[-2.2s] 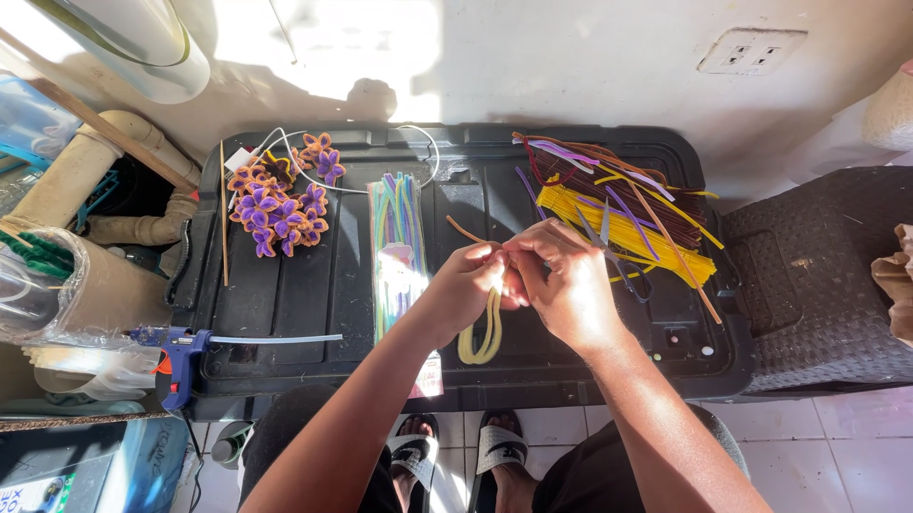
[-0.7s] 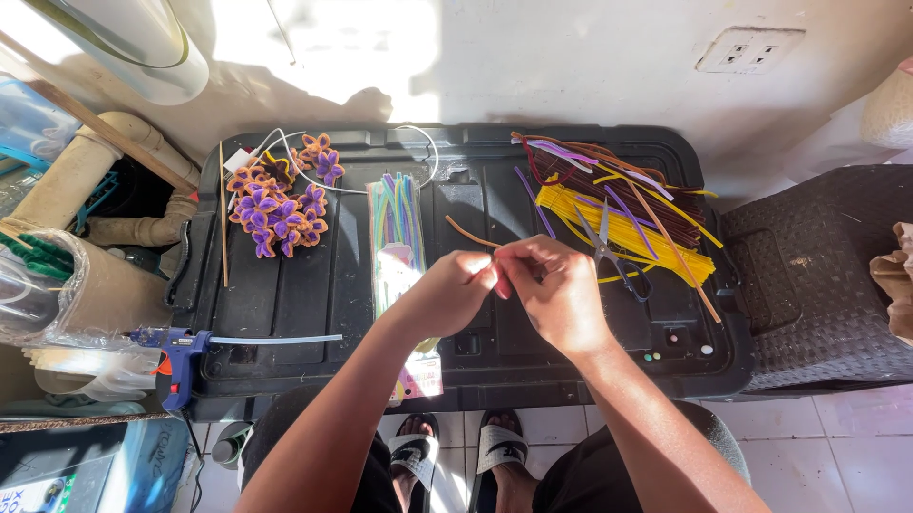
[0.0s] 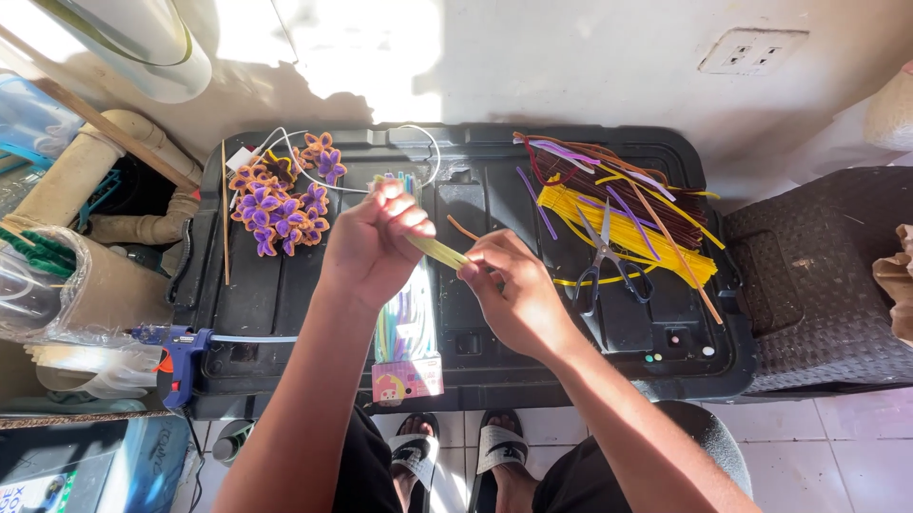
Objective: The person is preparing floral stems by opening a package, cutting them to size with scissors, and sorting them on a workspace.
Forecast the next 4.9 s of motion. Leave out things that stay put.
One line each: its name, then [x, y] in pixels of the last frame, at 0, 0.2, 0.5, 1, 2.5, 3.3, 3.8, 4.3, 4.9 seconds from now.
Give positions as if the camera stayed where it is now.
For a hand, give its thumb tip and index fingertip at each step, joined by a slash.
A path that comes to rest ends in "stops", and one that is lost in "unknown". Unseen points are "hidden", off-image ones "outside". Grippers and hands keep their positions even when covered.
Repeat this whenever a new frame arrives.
pale yellow pipe cleaners: [435, 251] [423, 267] [451, 272] [439, 268] [434, 262] [432, 263] [446, 258] [498, 241] [503, 278]
left hand: [388, 187]/[383, 199] [358, 192]/[370, 206] [397, 187]/[424, 205] [378, 187]/[398, 203] [362, 194]/[369, 211] [362, 198]/[372, 209] [407, 203]/[422, 197] [488, 244]/[496, 243] [500, 249]/[510, 240]
right hand: [463, 265]/[458, 275] [441, 287]/[437, 302] [475, 259]/[464, 231] [452, 271]/[454, 311] [467, 268]/[454, 307] [451, 281]/[457, 305] [470, 274]/[476, 311] [514, 234]/[507, 261] [514, 234]/[512, 231]

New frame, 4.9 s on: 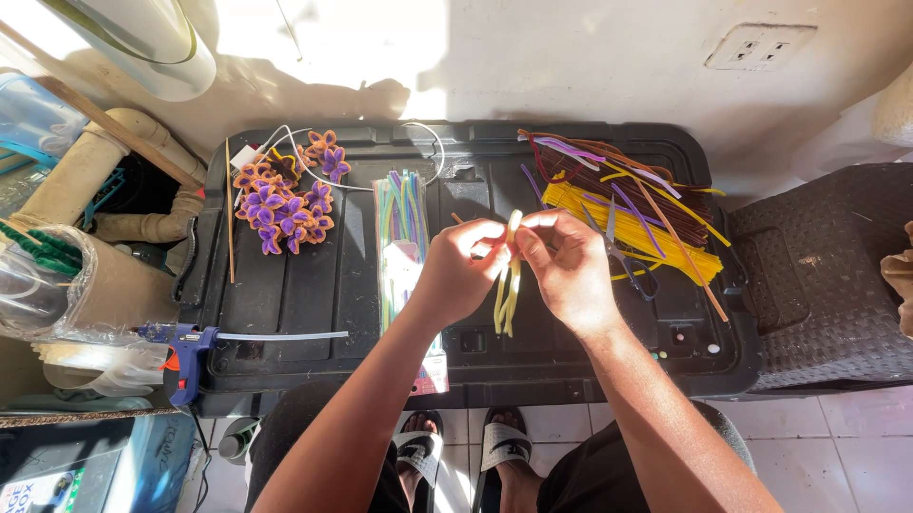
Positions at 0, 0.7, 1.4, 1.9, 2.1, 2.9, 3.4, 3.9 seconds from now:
pale yellow pipe cleaners: [508, 275] [498, 280] [494, 291] [489, 281] [469, 275] [449, 220] [439, 241] [445, 242]
blue-handled scissors: [611, 247] [611, 247] [611, 247] [611, 247] [603, 251] [600, 245] [491, 258] [505, 257]
left hand: [504, 245]/[515, 237] [501, 245]/[506, 235] [497, 240]/[515, 248] [495, 224]/[503, 234] [476, 213]/[488, 221] [450, 209]/[450, 205] [442, 191]/[451, 193] [448, 191]/[456, 200]
right hand: [519, 231]/[517, 228] [510, 240]/[514, 234] [517, 249]/[507, 231] [537, 236]/[531, 200] [608, 262]/[648, 240] [611, 274]/[614, 249] [513, 274]/[493, 265] [516, 272]/[492, 269]

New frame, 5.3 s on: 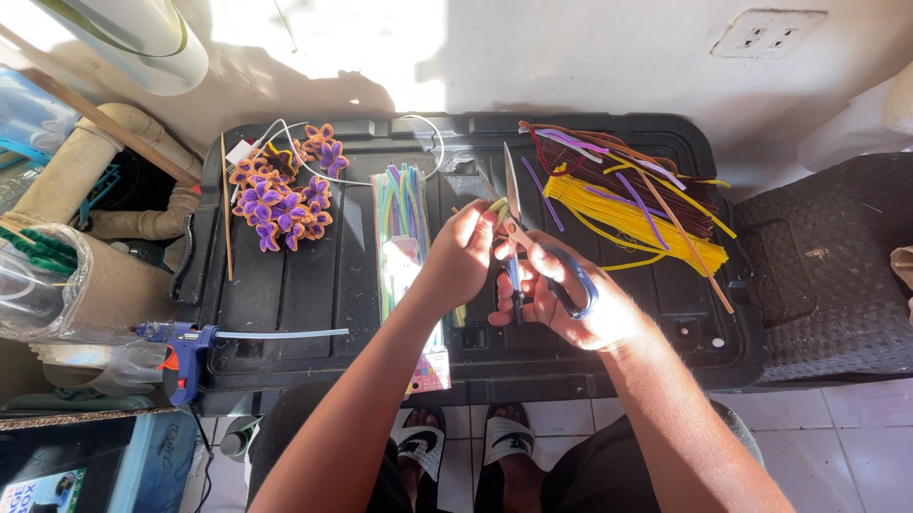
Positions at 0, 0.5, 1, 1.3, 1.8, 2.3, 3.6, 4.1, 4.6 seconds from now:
pale yellow pipe cleaners: [482, 228] [502, 211] [485, 212] [515, 230] stops
blue-handled scissors: [521, 242] [531, 231] [579, 200] [560, 238] [550, 245] hidden hidden hidden hidden
package of pastel pipe cleaners: [404, 272] [404, 272] [404, 272] [404, 272] [421, 268] [472, 253] [513, 257] [509, 244] [502, 254]
left hand: [483, 210]/[493, 235] [499, 221]/[507, 243] [468, 215]/[481, 225] [446, 217]/[441, 203] [407, 211]/[368, 199] [440, 213]/[430, 191] [493, 221]/[480, 211] [500, 207]/[490, 201] [524, 230]/[508, 215]
right hand: [537, 243]/[500, 250] [555, 231]/[496, 236] [584, 200]/[551, 212] [554, 265]/[574, 246] [548, 275]/[576, 252] [508, 225]/[496, 212] [524, 209]/[518, 203] [523, 204]/[522, 207] [517, 213]/[516, 225]

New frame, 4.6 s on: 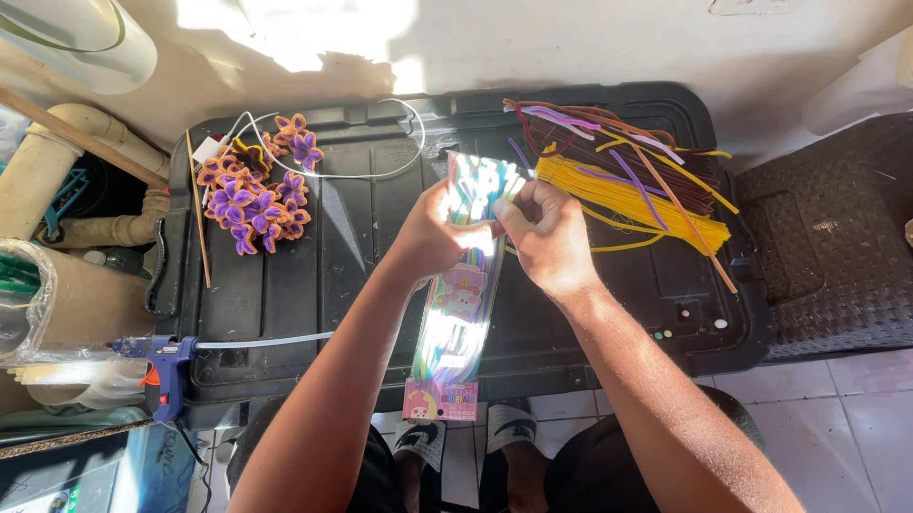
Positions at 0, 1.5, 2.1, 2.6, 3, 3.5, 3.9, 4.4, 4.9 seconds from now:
package of pastel pipe cleaners: [459, 286] [271, 279] stops
pale yellow pipe cleaners: [509, 197] [583, 143] [426, 195] [426, 194] [430, 192] [482, 222] [489, 202] [469, 267] [474, 274]
left hand: [509, 223]/[491, 206] [450, 205]/[410, 165] [331, 159]/[352, 141] [310, 160]/[335, 150] [305, 139]/[334, 140] [472, 199]/[480, 191] [476, 197]/[480, 217] [479, 216]/[490, 232] [471, 247]/[495, 252]
right hand: [501, 205]/[501, 217] [675, 139]/[678, 145] [521, 197]/[523, 202] [526, 198]/[523, 205] [536, 195]/[527, 201] [496, 212]/[495, 213] [498, 214]/[498, 210] [514, 202]/[509, 202] [494, 212]/[488, 210]

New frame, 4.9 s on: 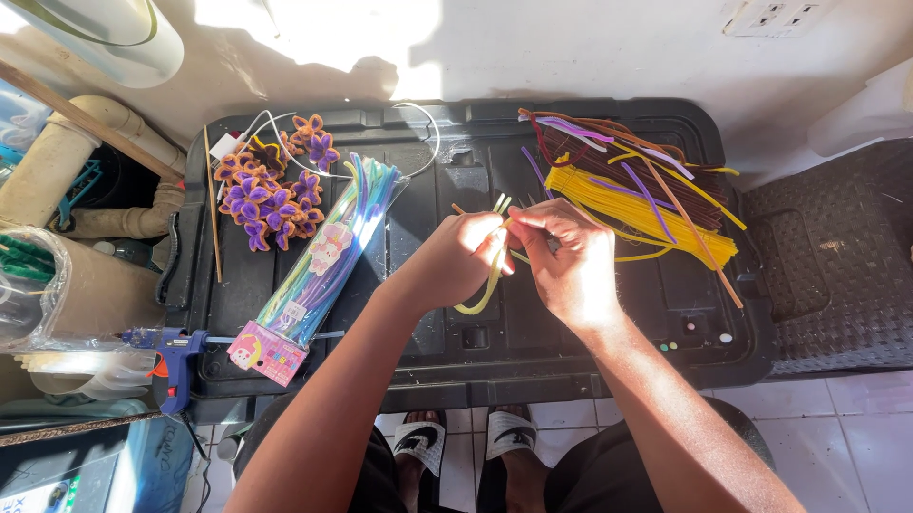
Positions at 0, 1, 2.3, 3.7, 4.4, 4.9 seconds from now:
pale yellow pipe cleaners: [491, 278] [484, 297] [475, 299] [460, 254] [428, 285] [419, 291]
left hand: [488, 251]/[511, 257] [507, 235]/[513, 269] [502, 221]/[509, 243] [389, 177]/[414, 187] [348, 220]/[370, 220] [344, 225]/[362, 220]
right hand: [514, 218]/[508, 216] [525, 223]/[521, 232] [522, 230]/[506, 215] [472, 259]/[465, 301] [435, 294]/[458, 347] [421, 304]/[445, 352]

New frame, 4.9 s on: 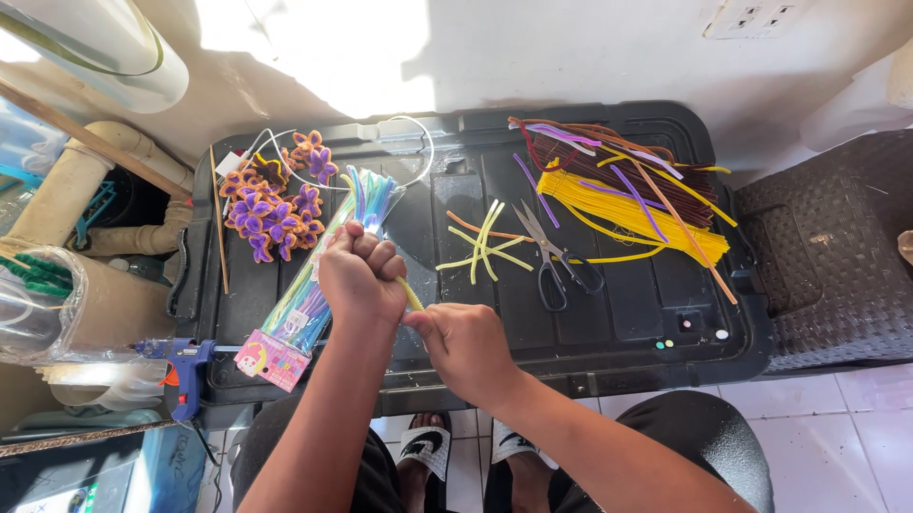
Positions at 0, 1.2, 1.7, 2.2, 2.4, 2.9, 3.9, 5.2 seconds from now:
blue-handled scissors: [546, 249] [546, 249] [547, 250] [546, 250] [551, 237] [529, 209] [501, 223] [553, 249]
pale yellow pipe cleaners: [411, 295] [491, 269] [467, 240] [458, 247] [461, 244] [492, 266] [476, 288] [394, 229]
left hand: [339, 234]/[356, 229] [489, 275]/[493, 287] [459, 240]/[479, 238] [456, 230]/[462, 222] [458, 228]/[464, 219] [495, 249]/[493, 239] [487, 255]/[502, 261] [389, 202]/[408, 195]
right hand: [410, 307]/[436, 353] [497, 259]/[518, 310] [557, 293]/[577, 261] [568, 286]/[579, 247] [541, 280]/[574, 240] [493, 251]/[519, 212] [511, 259]/[516, 221] [555, 274]/[568, 251]

